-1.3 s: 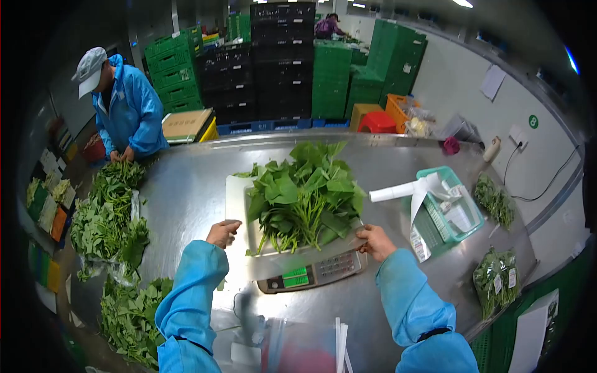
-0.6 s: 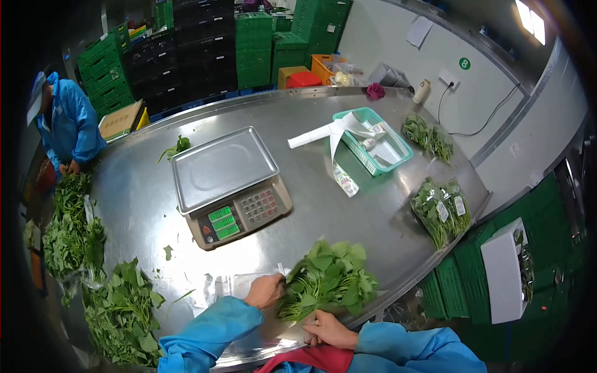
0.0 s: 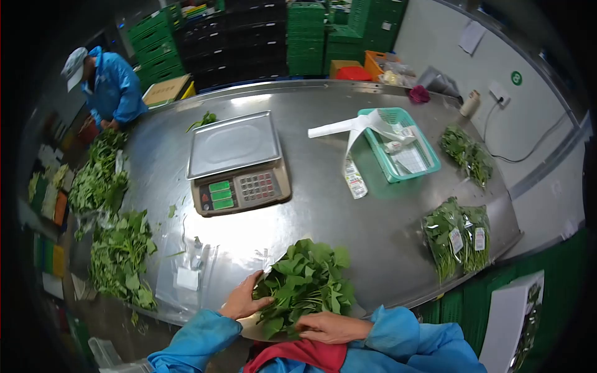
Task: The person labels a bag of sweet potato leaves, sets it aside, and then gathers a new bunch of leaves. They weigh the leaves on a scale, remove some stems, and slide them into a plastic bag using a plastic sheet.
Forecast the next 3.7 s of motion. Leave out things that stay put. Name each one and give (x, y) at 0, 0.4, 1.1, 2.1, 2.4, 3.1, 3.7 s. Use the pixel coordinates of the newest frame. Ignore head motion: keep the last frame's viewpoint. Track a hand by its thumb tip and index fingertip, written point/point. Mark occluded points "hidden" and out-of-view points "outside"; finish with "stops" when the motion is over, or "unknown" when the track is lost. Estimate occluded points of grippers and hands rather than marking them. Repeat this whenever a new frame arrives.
bunch of sweet potato leaves: (304, 284) (309, 295) (300, 321) (326, 305) (317, 304) (267, 303) (271, 294)
translucent plastic sheet: (291, 308) (280, 288) (266, 311) (297, 301) (293, 303) (247, 289) (246, 284)
clear plastic bag: (233, 275) (233, 275) (233, 275) (237, 279) (239, 276) (222, 271) (233, 279)
left hand: (271, 298)/(260, 272) (265, 306)/(270, 293) (257, 341)/(255, 338) (250, 297)/(244, 294) (238, 292)/(237, 294) (234, 298)/(227, 297) (227, 306)/(217, 299)
right hand: (300, 337)/(298, 328) (292, 306)/(285, 289) (289, 311)/(285, 288) (306, 290)/(300, 284) (302, 291)/(297, 284) (248, 281)/(248, 239) (252, 271)/(248, 259)

